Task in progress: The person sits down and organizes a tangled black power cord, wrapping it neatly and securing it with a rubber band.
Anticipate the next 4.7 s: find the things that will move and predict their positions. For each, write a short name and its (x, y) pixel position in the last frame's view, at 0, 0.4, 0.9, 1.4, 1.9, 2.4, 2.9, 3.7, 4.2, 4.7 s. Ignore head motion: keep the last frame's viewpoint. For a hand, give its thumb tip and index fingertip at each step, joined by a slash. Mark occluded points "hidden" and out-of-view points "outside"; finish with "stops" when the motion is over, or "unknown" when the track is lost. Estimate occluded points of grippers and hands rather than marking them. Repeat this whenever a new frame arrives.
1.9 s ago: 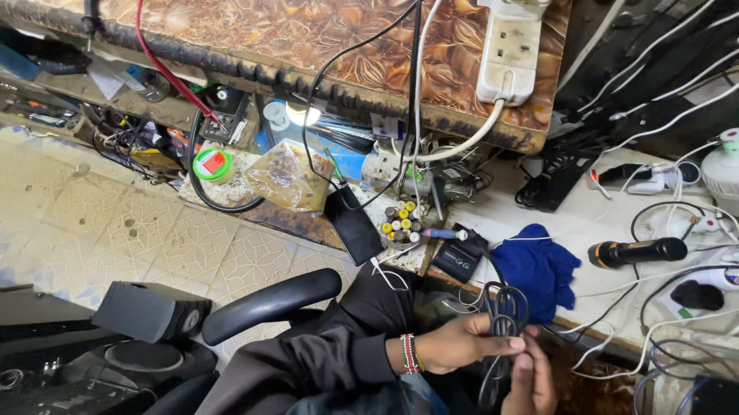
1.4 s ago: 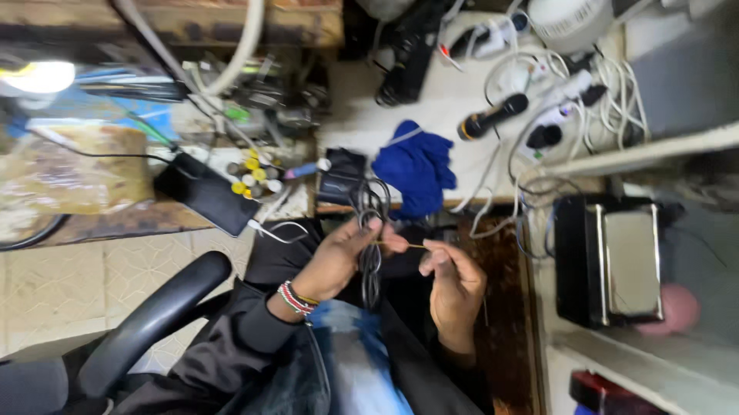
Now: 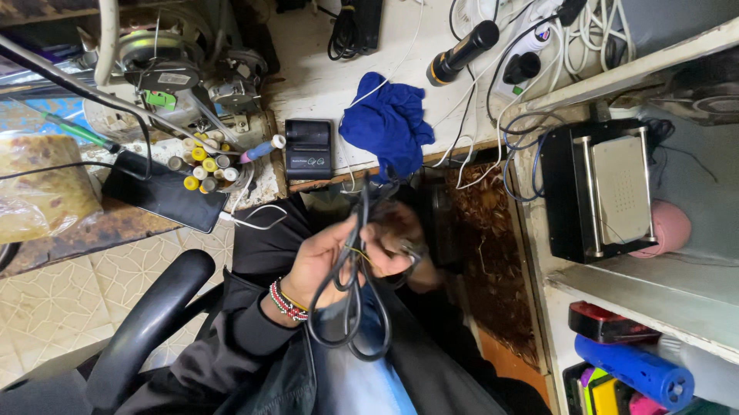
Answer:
black power cord: (352, 277) (341, 221) (338, 228) (347, 234) (355, 236) (401, 233) (438, 232) (414, 281) (467, 171) (427, 259)
blue cloth: (387, 124) (387, 124) (387, 124) (387, 124) (432, 185) (438, 189) (686, 226) (521, 200) (396, 206) (516, 219)
thin yellow rubber band: (360, 255) (564, 218) (460, 150) (449, 110) stops
left hand: (354, 230)/(370, 244) (345, 215)/(366, 228) (361, 242)/(369, 243) (355, 257)/(372, 234) (335, 224)/(390, 252) (386, 258)/(407, 249) (356, 234)/(367, 247) (329, 259)/(390, 255) (364, 239)/(386, 267) (412, 274)/(411, 302)
right hand: (395, 217)/(364, 242) (539, 217)/(530, 212) (463, 171)/(450, 160) (378, 166)/(401, 118) (482, 162)/(462, 150) (429, 200)/(443, 173) (676, 234)/outside (511, 215)/(583, 173) (385, 243)/(410, 205) (550, 184)/(530, 189)

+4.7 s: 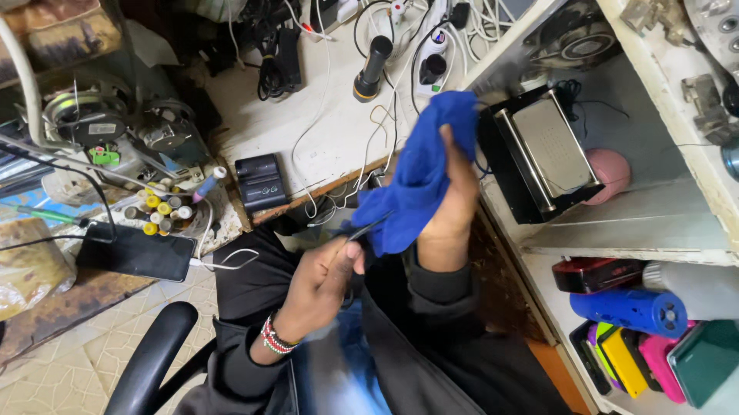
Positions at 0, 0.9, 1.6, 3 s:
black power cord: (364, 231) (378, 208) (286, 130) (177, 333)
blue cloth: (421, 173) (459, 127) (349, 187) (398, 219)
left hand: (359, 250)/(367, 278) (393, 246)/(392, 253) (328, 142)/(364, 145) outside
right hand: (441, 138)/(424, 145) (531, 99)/(516, 93) (344, 247)/(360, 156) (401, 233)/(406, 205)

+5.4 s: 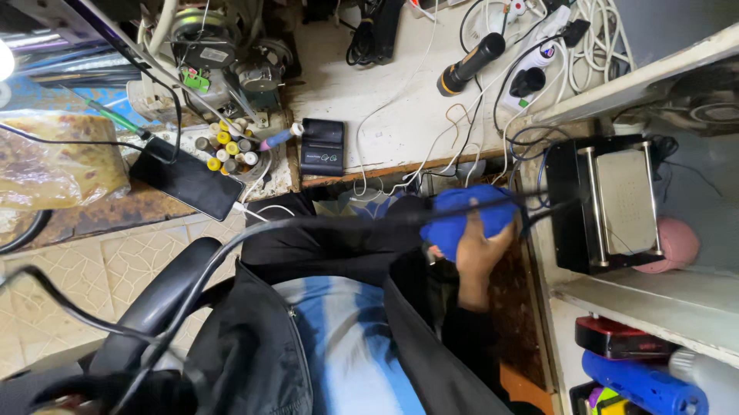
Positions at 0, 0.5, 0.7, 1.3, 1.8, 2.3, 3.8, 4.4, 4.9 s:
black power cord: (289, 225) (321, 227) (318, 236) (348, 233) (347, 211) (342, 216) (322, 219) (323, 231) (331, 223)
blue cloth: (468, 219) (428, 189) (427, 191) (428, 220) (419, 209) (407, 216) (392, 201) (388, 217) (392, 208)
right hand: (472, 207)/(499, 206) (443, 185)/(449, 166) (443, 190)/(444, 168) (450, 242)/(446, 210) (417, 230)/(423, 212) (400, 222)/(404, 199) (386, 227)/(385, 204) (391, 220)/(391, 209) (388, 226)/(395, 206)

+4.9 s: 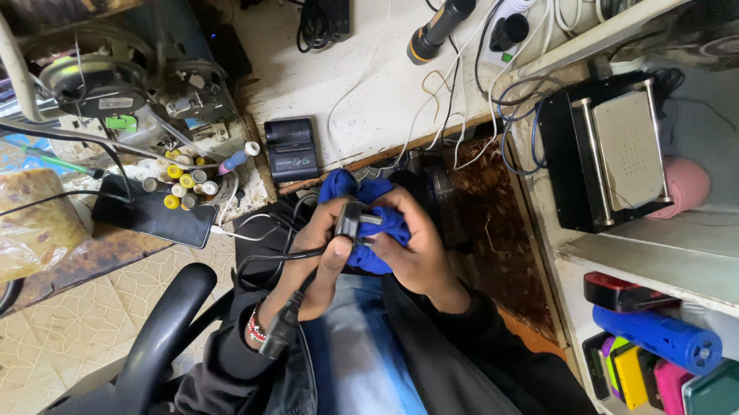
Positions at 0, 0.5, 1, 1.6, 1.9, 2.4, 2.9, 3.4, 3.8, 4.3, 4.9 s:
black power cord: (306, 251) (312, 252) (314, 252) (303, 241) (301, 243) (313, 257) (303, 247) (311, 253) (302, 252) (304, 267) (300, 260)
blue cloth: (372, 219) (379, 208) (376, 214) (397, 228) (404, 225) (391, 216) (388, 241) (387, 217) (386, 232) (385, 220) (374, 208)
left hand: (339, 237)/(362, 211) (344, 238)/(360, 201) (351, 236)/(357, 197) (334, 243)/(338, 209) (319, 236)/(349, 219) (329, 233)/(366, 216) (323, 227)/(368, 225) (332, 228)/(363, 272) (336, 231)/(358, 247) (380, 272)/(369, 231) (365, 256)/(352, 214)
right hand: (370, 240)/(375, 216) (385, 248)/(393, 198) (371, 237)/(375, 209) (389, 229)/(394, 204) (392, 250)/(401, 234) (378, 243)/(387, 232) (385, 242)/(384, 221) (375, 249)/(366, 242) (370, 234)/(376, 225) (403, 256)/(401, 192) (372, 245)/(362, 206)

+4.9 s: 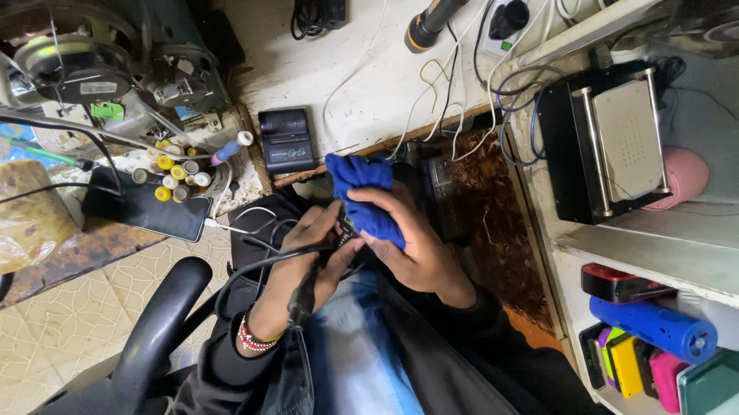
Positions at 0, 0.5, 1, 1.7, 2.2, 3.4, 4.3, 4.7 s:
black power cord: (294, 254) (297, 254) (298, 263) (296, 255) (289, 257) (375, 328) (229, 232) (302, 227)
blue cloth: (367, 198) (371, 201) (374, 212) (400, 201) (374, 104) (362, 97) stops
left hand: (361, 249)/(347, 207) (361, 252)/(351, 211) (349, 258)/(299, 180) (360, 257)/(344, 229) (321, 250)/(319, 220) (354, 394)/(340, 273) (236, 234)/(244, 219) (300, 245)/(286, 218)
right hand: (367, 238)/(357, 198) (359, 234)/(372, 187) (356, 266)/(358, 206) (411, 230)/(398, 198) (391, 143)/(411, 96) (468, 349)/(439, 356) (354, 288)/(335, 247) (406, 190)/(397, 208)

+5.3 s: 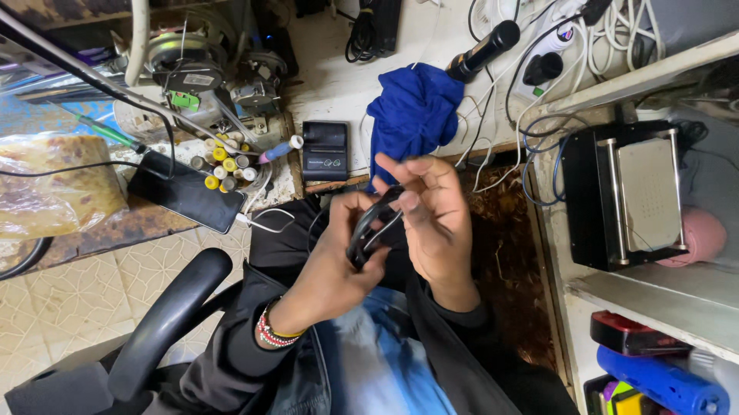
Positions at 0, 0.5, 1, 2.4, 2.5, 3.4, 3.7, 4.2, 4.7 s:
black power cord: (372, 225) (262, 206) (255, 243) (391, 295) (383, 302) (361, 223) (348, 221) (276, 219) (358, 222)
left hand: (389, 253)/(379, 213) (290, 218)/(312, 220) (182, 198)/(230, 235) (380, 362)/(347, 347) (370, 370)/(337, 345) (385, 245)/(391, 248) (389, 239)/(385, 243) (272, 208)/(290, 239) (388, 260)/(382, 233)
right hand: (411, 200)/(415, 174) (368, 290)/(347, 248) (259, 254)/(262, 250) (419, 250)/(417, 253) (431, 231)/(417, 241) (423, 234)/(417, 196) (374, 266)/(373, 227) (376, 272)/(374, 221) (407, 220)/(392, 211)

